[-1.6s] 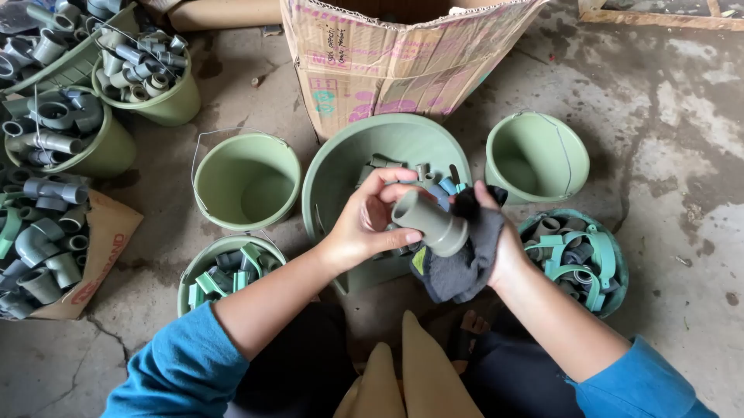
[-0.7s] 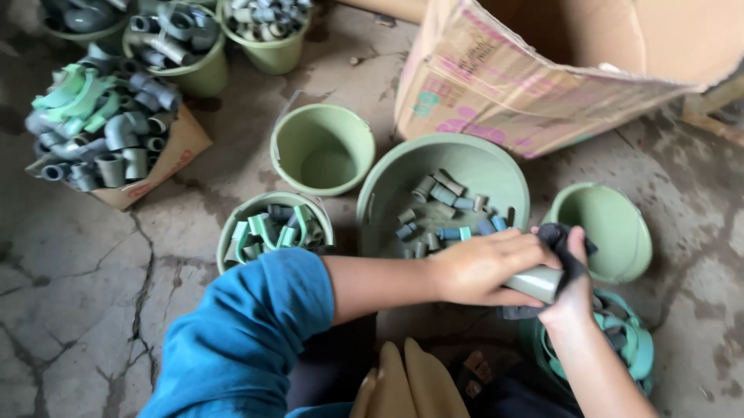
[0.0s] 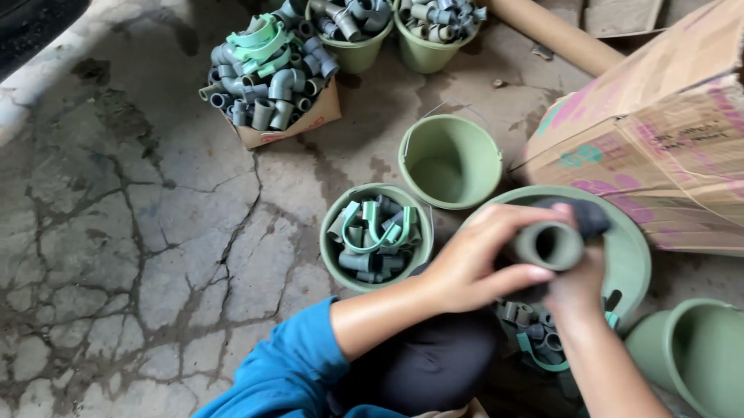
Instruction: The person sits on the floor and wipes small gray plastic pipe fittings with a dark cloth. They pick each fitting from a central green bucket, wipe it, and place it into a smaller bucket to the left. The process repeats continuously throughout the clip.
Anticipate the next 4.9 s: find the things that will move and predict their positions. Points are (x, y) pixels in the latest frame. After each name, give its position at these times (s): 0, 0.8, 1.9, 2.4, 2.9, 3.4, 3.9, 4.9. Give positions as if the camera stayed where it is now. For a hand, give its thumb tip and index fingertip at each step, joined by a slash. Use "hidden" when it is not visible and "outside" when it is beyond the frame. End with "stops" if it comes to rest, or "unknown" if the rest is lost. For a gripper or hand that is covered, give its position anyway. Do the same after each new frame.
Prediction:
dark gray cloth: (579, 217) (408, 213) (712, 343) outside (721, 372) (735, 370) (738, 373) (702, 406)
large gray pipe fitting: (549, 247) (387, 205) (398, 216) stops
gray pipe fitting with collar: (529, 231) (529, 231) (529, 231) (529, 231) (529, 231) (529, 231) (527, 229) outside
left hand: (546, 277)/(556, 219) (392, 217)/(385, 185) (718, 313)/(716, 303) outside (592, 266)/(570, 257) (528, 245)/(527, 221) (519, 241)/(519, 216) (731, 386)/outside
right hand: (488, 214)/(486, 217) (404, 166)/(417, 185) (711, 335)/(709, 313) outside outside/(735, 352) outside outside outside/(729, 363)

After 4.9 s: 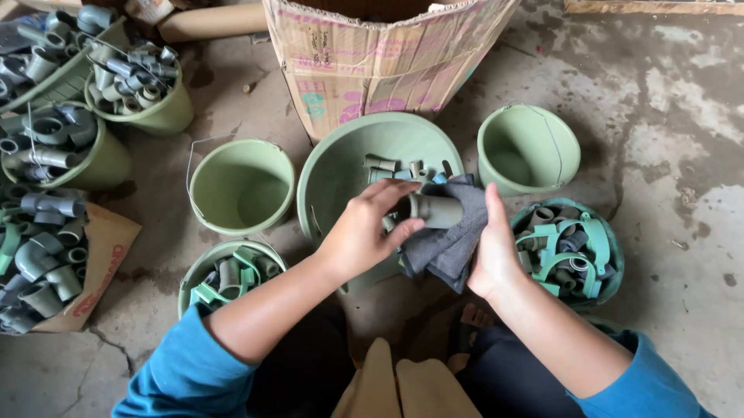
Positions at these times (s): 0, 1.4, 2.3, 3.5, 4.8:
dark gray cloth: (451, 236) (474, 289) (405, 229) (408, 224) (477, 191)
gray pipe fitting with collar: (434, 210) (424, 251) hidden (378, 231) (387, 190)
left hand: (420, 222)/(419, 185) (414, 270)/(419, 224) (394, 204)/(396, 205) (386, 215)/(393, 245) (408, 211)/(390, 160)
right hand: (493, 182)/(448, 188) (432, 300)/(418, 247) (409, 251)/(406, 196) (399, 234)/(388, 195) (505, 147)/(460, 155)

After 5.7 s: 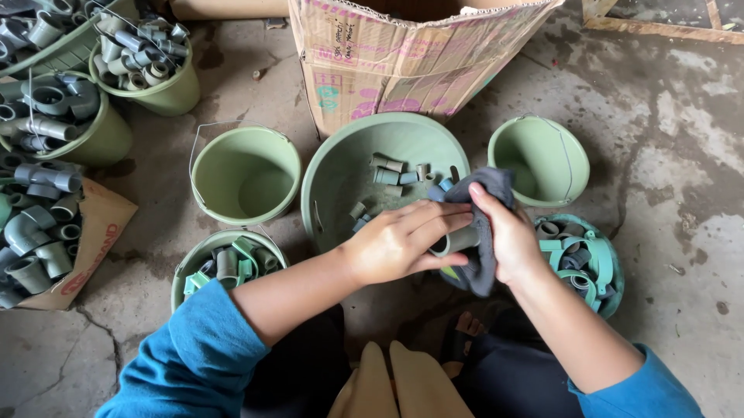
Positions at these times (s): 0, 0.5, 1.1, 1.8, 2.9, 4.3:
dark gray cloth: (482, 230) (468, 229) (454, 254) (465, 232) (479, 235) (494, 209)
gray pipe fitting with collar: (456, 238) (435, 225) (426, 212) (417, 205) (435, 202) (434, 207)
left hand: (475, 260)/(477, 219) (424, 188)/(437, 207) (415, 207)/(409, 189) (415, 206)/(410, 193) (428, 203)/(440, 187) (443, 229)/(426, 188)
right hand: (467, 184)/(464, 187) (446, 242)/(464, 201) (451, 202)/(460, 206) (438, 231)/(457, 209) (456, 229)/(467, 211) (443, 233)/(474, 183)

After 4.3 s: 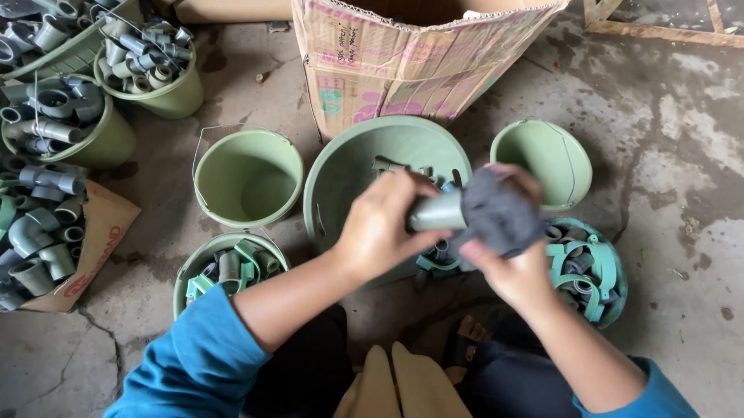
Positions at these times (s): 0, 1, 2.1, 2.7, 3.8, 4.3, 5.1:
dark gray cloth: (500, 214) (429, 229) (168, 293) (202, 270) (259, 250) (364, 212) (494, 209)
gray pipe fitting with collar: (439, 211) (386, 189) (126, 316) (239, 303) (275, 285) hidden hidden
left hand: (448, 233)/(431, 193) (382, 196)/(388, 174) (140, 326)/(115, 306) (252, 315)/(233, 300) (294, 310)/(278, 289) (345, 200)/(346, 179) (409, 206)/(405, 190)
right hand: (448, 238)/(479, 188) (424, 199)/(428, 186) (124, 300)/(141, 279) (161, 274)/(183, 255) (224, 241)/(241, 230) (345, 186)/(353, 181) (500, 179)/(496, 179)

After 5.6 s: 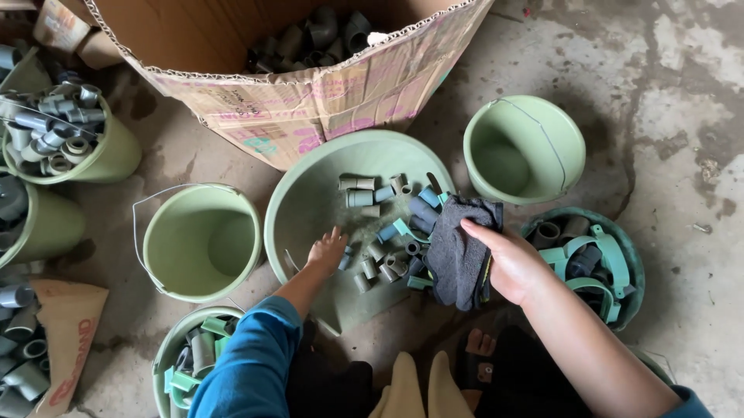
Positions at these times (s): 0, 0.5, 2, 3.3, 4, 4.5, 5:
dark gray cloth: (463, 251) (451, 253) (396, 322) (411, 340) (413, 348) (430, 318) (417, 354)
small gray-green pipe fitting: hidden (339, 224) hidden (390, 310) (391, 316) (377, 325) (376, 308)
left hand: (337, 248)/(343, 239) (351, 236)/(339, 215) (380, 353)/(366, 327) (372, 282)/(379, 334) (357, 339)/(359, 334) (380, 368)/(350, 341) (359, 344)/(357, 346)
right hand: (457, 223)/(465, 209) (447, 228)/(454, 217) (387, 342)/(388, 300) (389, 345)/(383, 315) (401, 341)/(406, 313) (422, 317)/(415, 295) (396, 340)/(395, 311)

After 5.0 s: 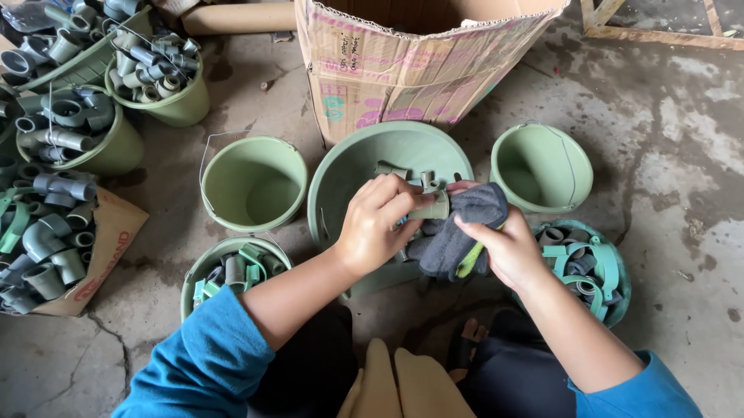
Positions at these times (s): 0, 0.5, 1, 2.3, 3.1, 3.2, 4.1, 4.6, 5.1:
dark gray cloth: (463, 230) (460, 230) (455, 222) (463, 259) (468, 239) (465, 240) (399, 210) (208, 283) (195, 302)
small gray-green pipe fitting: (430, 206) (430, 213) (419, 230) (459, 248) (449, 241) (446, 234) (329, 214) (153, 303) (178, 322)
left hand: (425, 208)/(427, 203) (431, 222)/(426, 205) (417, 201)/(425, 244) (464, 257)/(468, 249) (456, 248)/(452, 235) (457, 245)/(445, 228) (345, 220)/(333, 188) (164, 306)/(145, 283) (191, 326)/(169, 311)
right hand: (451, 214)/(451, 197) (441, 238)/(452, 191) (433, 231)/(438, 215) (470, 198)/(460, 204) (460, 200)/(463, 199) (460, 194)/(465, 198) (397, 187)/(391, 177) (170, 275)/(185, 263) (148, 311)/(172, 281)

